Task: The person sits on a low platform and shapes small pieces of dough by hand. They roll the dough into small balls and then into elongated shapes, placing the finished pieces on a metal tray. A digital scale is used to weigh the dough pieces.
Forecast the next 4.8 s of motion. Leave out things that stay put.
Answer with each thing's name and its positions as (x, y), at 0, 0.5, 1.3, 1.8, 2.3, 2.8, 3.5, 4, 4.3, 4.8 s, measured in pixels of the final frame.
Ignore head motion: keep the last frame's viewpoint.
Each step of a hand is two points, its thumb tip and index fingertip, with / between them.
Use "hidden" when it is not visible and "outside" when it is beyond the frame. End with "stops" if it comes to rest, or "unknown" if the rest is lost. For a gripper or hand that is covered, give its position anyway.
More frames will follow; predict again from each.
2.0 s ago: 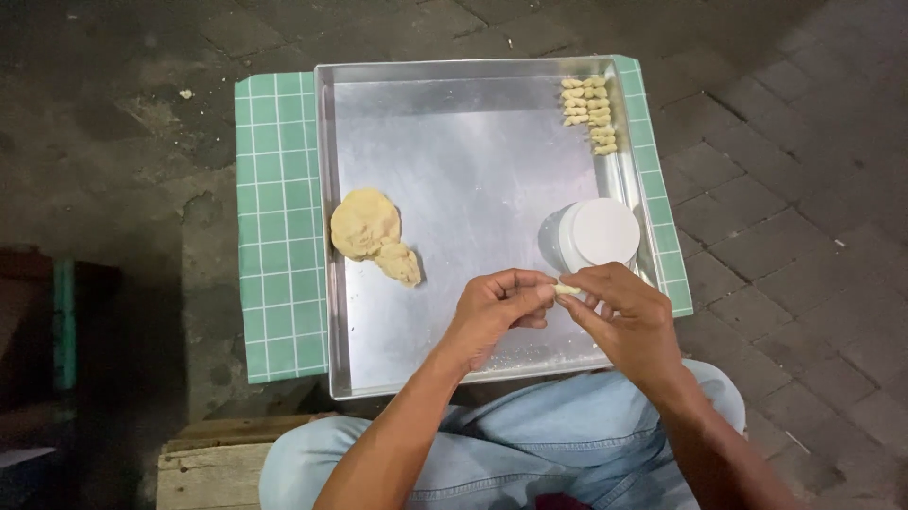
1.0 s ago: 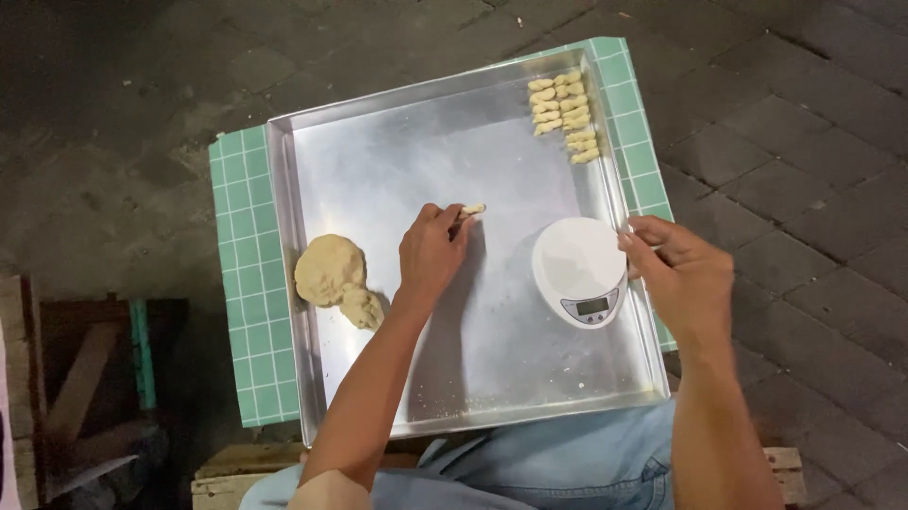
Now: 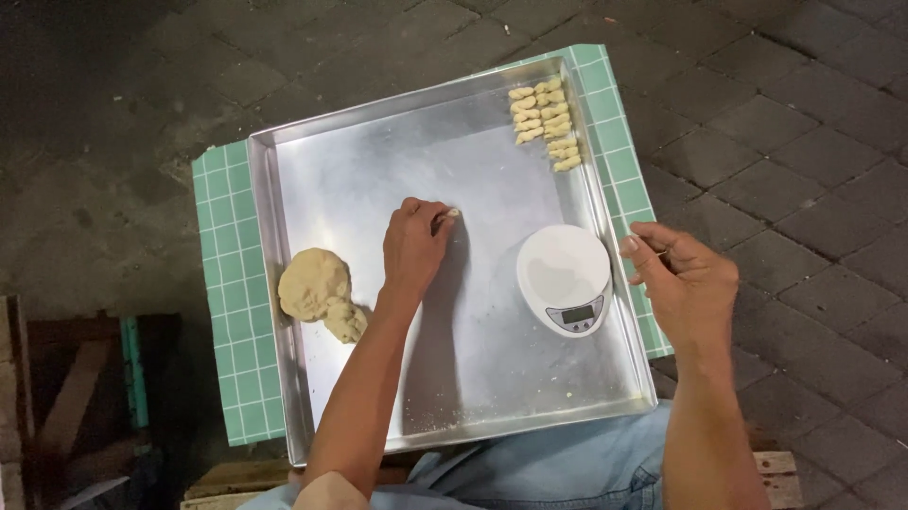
small twisted dough piece: (451, 214) (531, 150) (533, 144) (534, 145) hidden hidden hidden (534, 149) stops
small portion of yellow dough: (563, 154) (563, 154) (563, 154) (563, 154) (563, 154) (563, 154) (522, 244) (488, 317) (470, 332) (451, 323)
left hand: (444, 223)/(449, 219) (533, 156)/(530, 149) (528, 152)/(526, 143) (524, 156)/(529, 144) (560, 171)/(549, 145) (567, 167)/(557, 142) (562, 171)/(563, 156) (479, 326)/(494, 305) (471, 344)/(466, 317) (433, 331)/(436, 313)
right hand: (630, 243)/(635, 228) (638, 246)/(643, 232) (639, 244)/(643, 231) (639, 241)/(645, 229) (638, 242)/(644, 230) (636, 242)/(642, 229) (635, 243)/(640, 229) (492, 321)/(500, 289) (474, 322)/(472, 319) (450, 335)/(449, 315)

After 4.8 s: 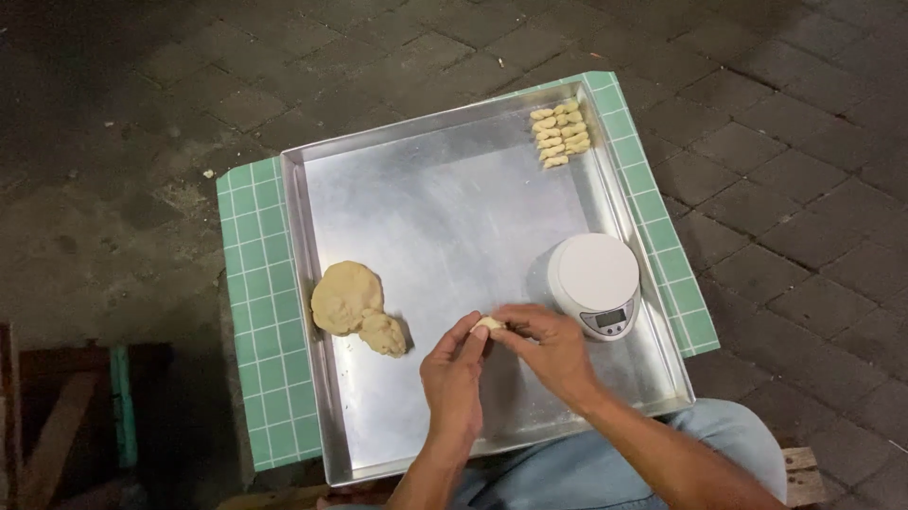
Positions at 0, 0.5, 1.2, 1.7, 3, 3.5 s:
small portion of yellow dough: (490, 324) (487, 323) (498, 320) (502, 322) (591, 280) (512, 339)
left hand: (482, 329)/(479, 313) (490, 333)/(477, 302) (498, 329)/(493, 312) (490, 324)/(485, 314) (531, 394)/(524, 376) (500, 340)/(505, 329)
right hand: (495, 334)/(493, 315) (500, 329)/(496, 308) (505, 319)/(503, 311) (515, 313)/(514, 304) (597, 298)/(602, 276) (513, 355)/(508, 333)

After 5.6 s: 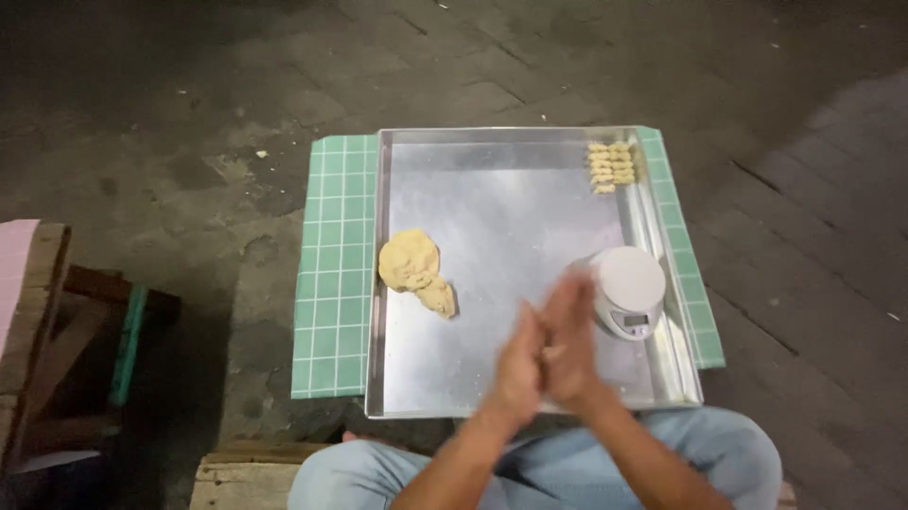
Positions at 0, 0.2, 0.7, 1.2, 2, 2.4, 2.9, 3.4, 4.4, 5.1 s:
small portion of yellow dough: hidden hidden (527, 336) (538, 333) (560, 326) (533, 333) (535, 325) (533, 347) (488, 347) (522, 328)
left hand: (532, 312)/(564, 292) (554, 315)/(563, 296) (518, 309)/(554, 307) (570, 342)/(563, 304) (558, 340)/(557, 314) (523, 334)/(525, 324) (529, 333)/(531, 314) (532, 361)/(532, 330) (476, 300)/(507, 284) (499, 311)/(514, 293)
right hand: (553, 355)/(569, 273) (546, 361)/(559, 278) (635, 338)/(627, 281) (569, 379)/(577, 365) (570, 338)/(569, 326) (540, 341)/(541, 327) (539, 337)/(540, 318) (549, 349)/(539, 341) (480, 361)/(494, 281) (524, 304)/(488, 262)

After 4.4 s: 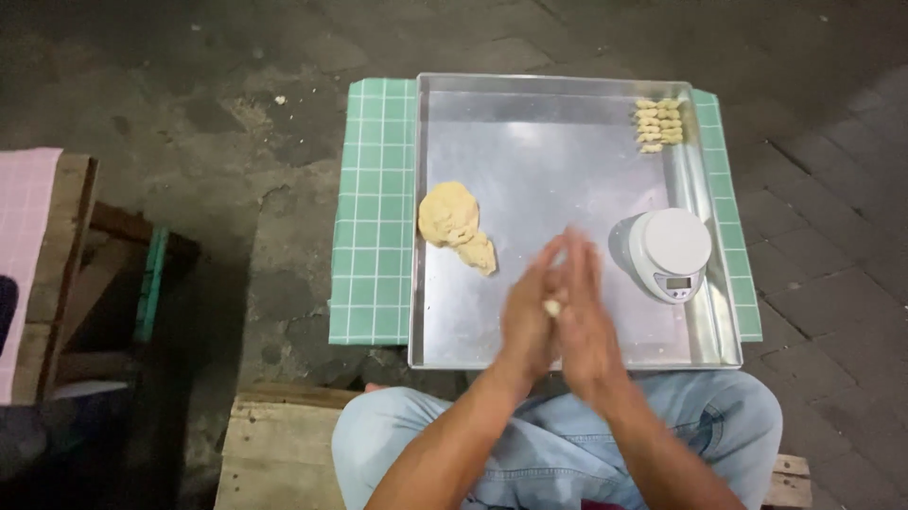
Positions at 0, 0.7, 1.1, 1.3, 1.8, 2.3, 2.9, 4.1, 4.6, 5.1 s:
small portion of yellow dough: (552, 306) (577, 291) (587, 285) hidden hidden hidden hidden hidden hidden hidden
left hand: (538, 259)/(567, 245) (563, 270)/(572, 255) (455, 217)/(448, 202) (400, 202)/(371, 211) (415, 207)/(397, 208) (415, 209)/(398, 210) (414, 211)/(400, 212) (728, 334)/(645, 358) (409, 214)/(419, 222) (405, 209)/(425, 229)
right hand: (561, 317)/(565, 239) (596, 264)/(555, 220) (612, 242)/(575, 223) (588, 246)/(576, 227) (518, 190)/(533, 157) (514, 213)/(523, 173) (526, 248)/(534, 207) (515, 226)/(526, 192) (517, 251)/(529, 211) (530, 298)/(534, 254)

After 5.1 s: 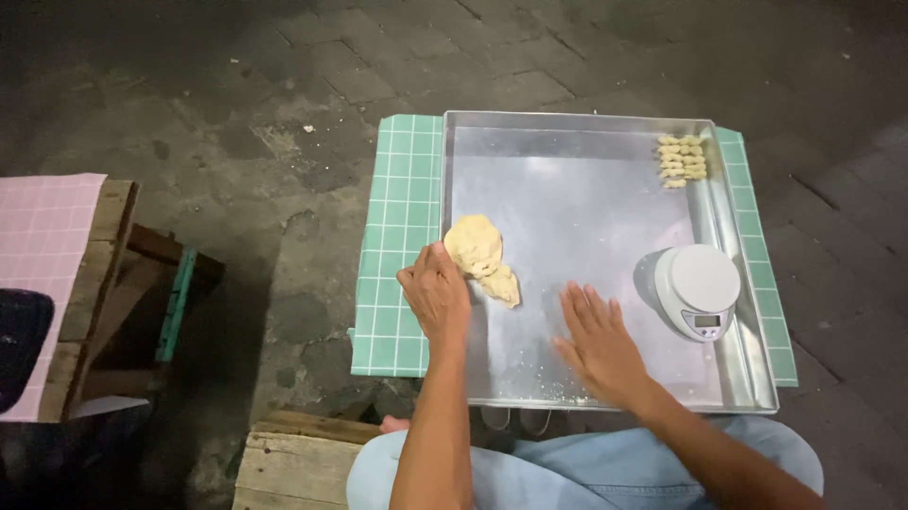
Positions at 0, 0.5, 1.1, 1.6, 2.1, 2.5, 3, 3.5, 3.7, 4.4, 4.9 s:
left hand: (435, 248)/(453, 267) (439, 243)/(455, 271) (449, 243)/(442, 244) (633, 264)/(592, 228) (643, 186)/(618, 143) (651, 276)/(616, 228) (646, 188)/(615, 150) (664, 293)/(612, 238) (657, 303)/(619, 243) (661, 268)/(619, 216) (647, 239)/(624, 192)
right hand: (555, 339)/(560, 294) (536, 284)/(554, 244) (637, 217)/(654, 182) (783, 298)/(801, 290) (775, 290)/(787, 290) (774, 294)/(785, 294) (768, 294)/(776, 286) (762, 292)/(774, 289) stops

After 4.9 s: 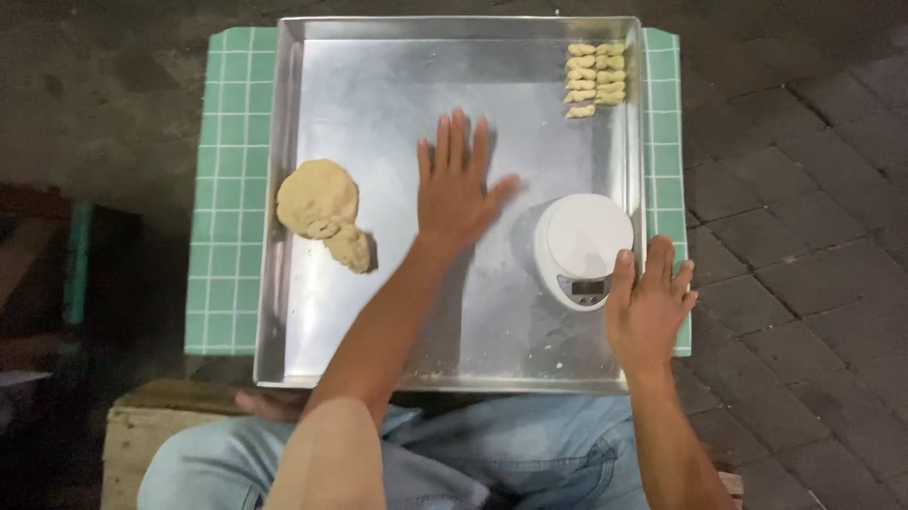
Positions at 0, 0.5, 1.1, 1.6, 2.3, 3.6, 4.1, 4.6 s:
small portion of yellow dough: hidden hidden hidden hidden hidden (458, 247) (435, 258) hidden
left hand: (515, 184)/(484, 124) (522, 137)/(473, 78) (517, 200)/(490, 146) (528, 156)/(498, 100) (529, 139)/(495, 86) (444, 251)/(448, 230) (448, 397)/(433, 358) (445, 405)/(447, 393)
right hand: (626, 257)/(658, 238) (622, 252)/(656, 239) (624, 255)/(653, 246) (623, 250)/(651, 245) (621, 253)/(646, 248) (621, 254)/(648, 251) (455, 296)/(481, 241) (388, 141)/(422, 92)

